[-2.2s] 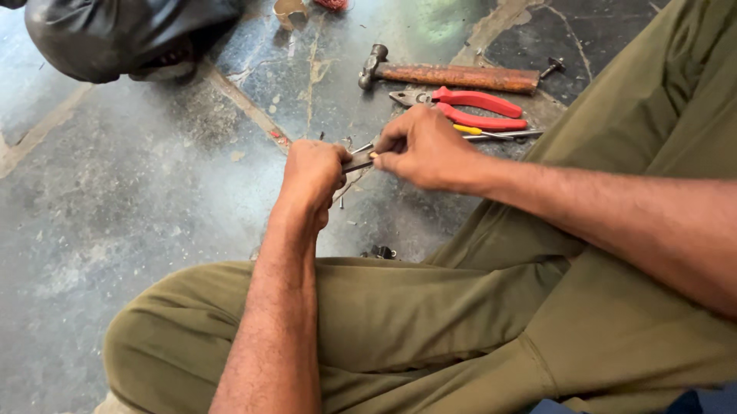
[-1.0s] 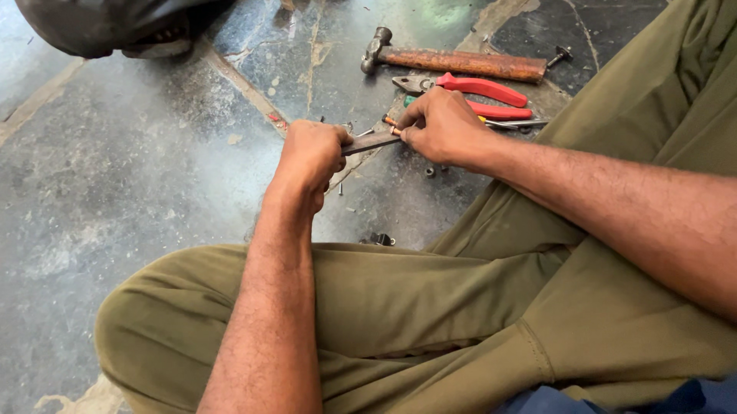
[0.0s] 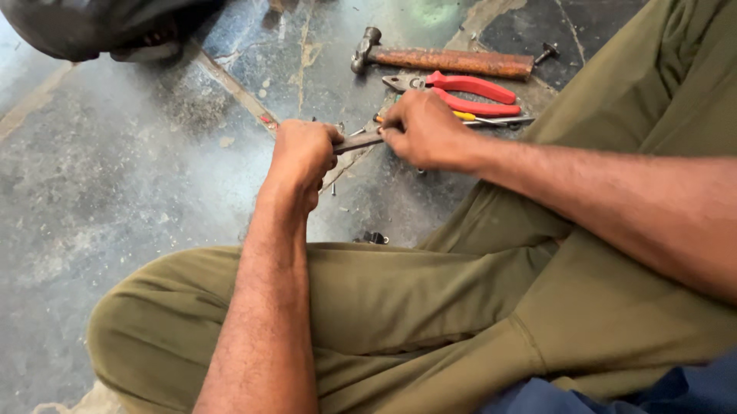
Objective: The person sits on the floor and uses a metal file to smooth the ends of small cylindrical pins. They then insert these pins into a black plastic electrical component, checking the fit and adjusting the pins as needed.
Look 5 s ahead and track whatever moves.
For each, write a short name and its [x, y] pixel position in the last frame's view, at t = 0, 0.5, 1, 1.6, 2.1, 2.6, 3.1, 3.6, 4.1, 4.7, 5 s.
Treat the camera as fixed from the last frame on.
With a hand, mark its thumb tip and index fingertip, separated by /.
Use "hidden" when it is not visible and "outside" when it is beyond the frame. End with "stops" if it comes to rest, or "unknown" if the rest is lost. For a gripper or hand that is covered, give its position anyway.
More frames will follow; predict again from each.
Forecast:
flat metal file: [358, 141] [363, 135] [357, 140] [356, 136] [353, 138] [374, 159] [385, 176] stops
copper contact pin: [380, 131] [392, 124] hidden hidden hidden [355, 28] outside [347, 29] [339, 26] [331, 42] [331, 48]
left hand: [337, 134]/[335, 153] [338, 130]/[336, 147] [338, 134]/[340, 151] [333, 133]/[339, 148] [334, 131]/[333, 148] [351, 179]/[348, 189] [334, 56]/[349, 53] [334, 43]/[327, 15] [331, 44]/[329, 27] [306, 51]/[308, 45] [304, 53]/[306, 44]
right hand: [391, 130]/[392, 128] [396, 127]/[395, 126] [386, 131]/[386, 125] [390, 136]/[391, 138] [384, 137]/[385, 135] [376, 33]/[363, 41] outside [371, 33]/[351, 38] [369, 20]/[355, 31] [409, 24]/[412, 20] [417, 50]/[419, 43]

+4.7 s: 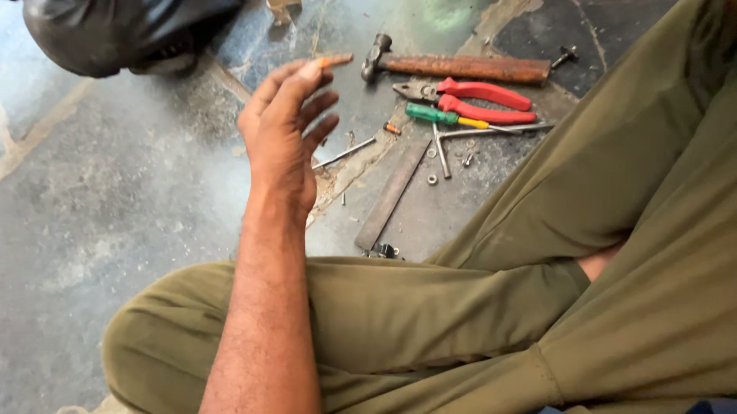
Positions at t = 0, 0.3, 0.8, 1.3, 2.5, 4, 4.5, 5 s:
copper contact pin: [333, 61] [333, 67] [333, 62] [340, 84] [379, 57] hidden [335, 65] [346, 74]
black plastic electrical component: [383, 252] [383, 252] [383, 252] [383, 252] [397, 152] [351, 90] stops
left hand: [307, 72]/[311, 65] [305, 74]/[308, 65] [305, 70]/[306, 55] [318, 72]/[308, 60] [386, 127]/[397, 147] [310, 64]/[357, 87] [306, 66]/[356, 81] [309, 68]/[353, 88]
right hand: [411, 37]/[415, 32] [422, 62]/[424, 53] [427, 96]/[426, 83] [433, 154]/[438, 135] [383, 91]/[382, 89] [355, 78]/[346, 59] unknown

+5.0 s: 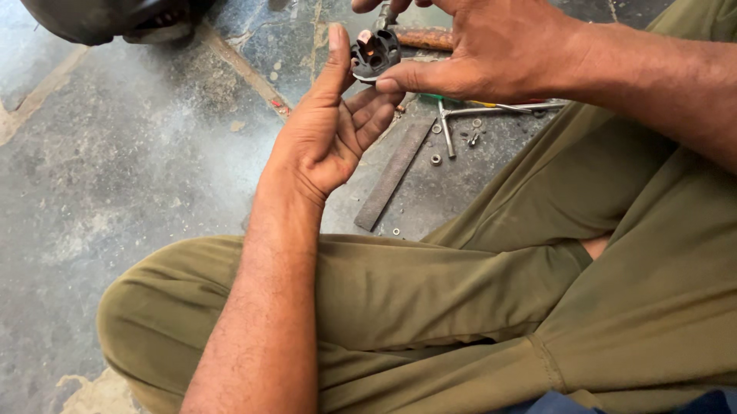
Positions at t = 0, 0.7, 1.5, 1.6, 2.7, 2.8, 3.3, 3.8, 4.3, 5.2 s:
copper contact pin: [367, 44] [376, 53] [360, 58] [346, 54] [344, 57] [342, 57] hidden hidden hidden hidden
black plastic electrical component: [375, 55] [388, 74] [365, 65] [353, 60] [350, 62] [349, 62] [350, 75] [354, 60] [373, 36] [377, 63]
left hand: [331, 33]/[372, 60] [349, 39]/[390, 62] [329, 38]/[368, 62] [317, 38]/[351, 61] [316, 44]/[352, 58] [310, 42]/[350, 57] [333, 62]/[352, 46] [341, 57]/[357, 24] [371, 51]/[348, 39] [347, 62]/[368, 71]
right hand: [391, 86]/[373, 16] [393, 49]/[384, 35] unknown

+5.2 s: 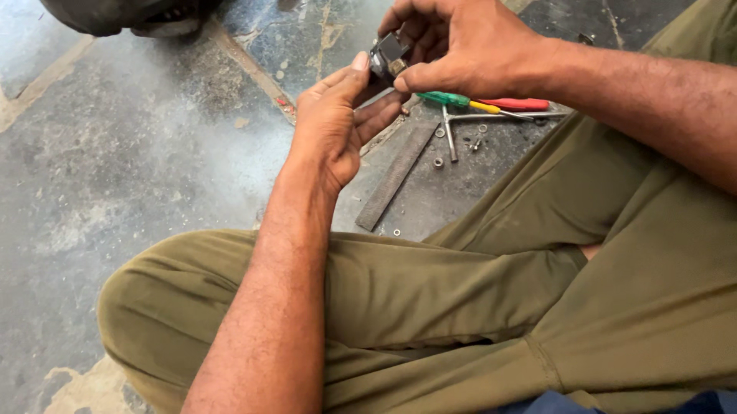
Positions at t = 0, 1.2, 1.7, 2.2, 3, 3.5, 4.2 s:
copper contact pin: hidden [350, 61] [351, 74] [350, 74] [382, 64] [381, 57] [385, 52]
black plastic electrical component: [389, 59] [495, 75] [495, 75] [495, 75] hidden hidden hidden
left hand: [358, 57]/[377, 67] [331, 64]/[344, 73] [332, 71]/[340, 70] [331, 71]/[340, 71] [365, 74]/[376, 66] [364, 67]/[381, 56] [369, 60]/[384, 47]
right hand: [407, 82]/[388, 34] [443, 147]/[432, 142] [446, 132]/[437, 132] [437, 147]/[418, 140] [409, 41]/[398, 12] [399, 47]/[390, 12] [394, 44]/[385, 28]

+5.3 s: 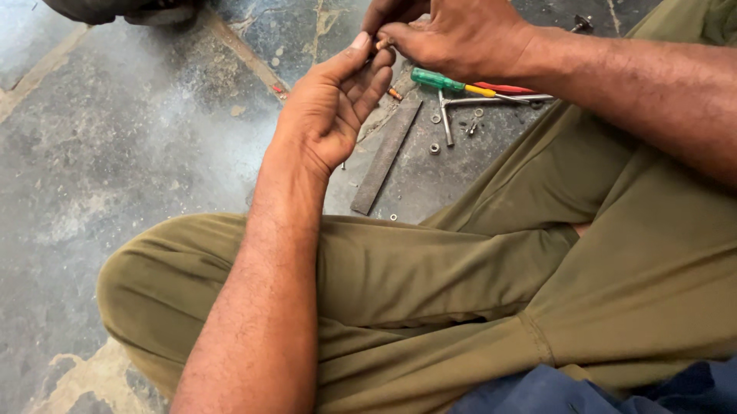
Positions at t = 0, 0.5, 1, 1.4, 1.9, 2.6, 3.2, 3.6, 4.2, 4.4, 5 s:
copper contact pin: [381, 45] [370, 44] [377, 12] [372, 20] [365, 30] [362, 26] [360, 31] [358, 36] [364, 30] [365, 27] [365, 23]
left hand: [359, 38]/[373, 42] [351, 43]/[358, 36] [352, 39]/[353, 31] [360, 36]/[360, 29] [353, 26]/[352, 20] [354, 34]/[373, 49] [353, 32]/[370, 47] [351, 34]/[376, 55] [353, 25]/[351, 20] [356, 24]/[353, 15] [351, 21]/[348, 20]
right hand: [386, 33]/[372, 31] [380, 34]/[375, 23] [389, 9]/[384, 1] [378, 25]/[380, 22] [375, 25]/[374, 23] [377, 20]/[375, 14] [374, 37]/[368, 28] [375, 48]/[367, 35] [379, 28]/[374, 21] [378, 23]/[375, 18] [382, 24]/[379, 16]

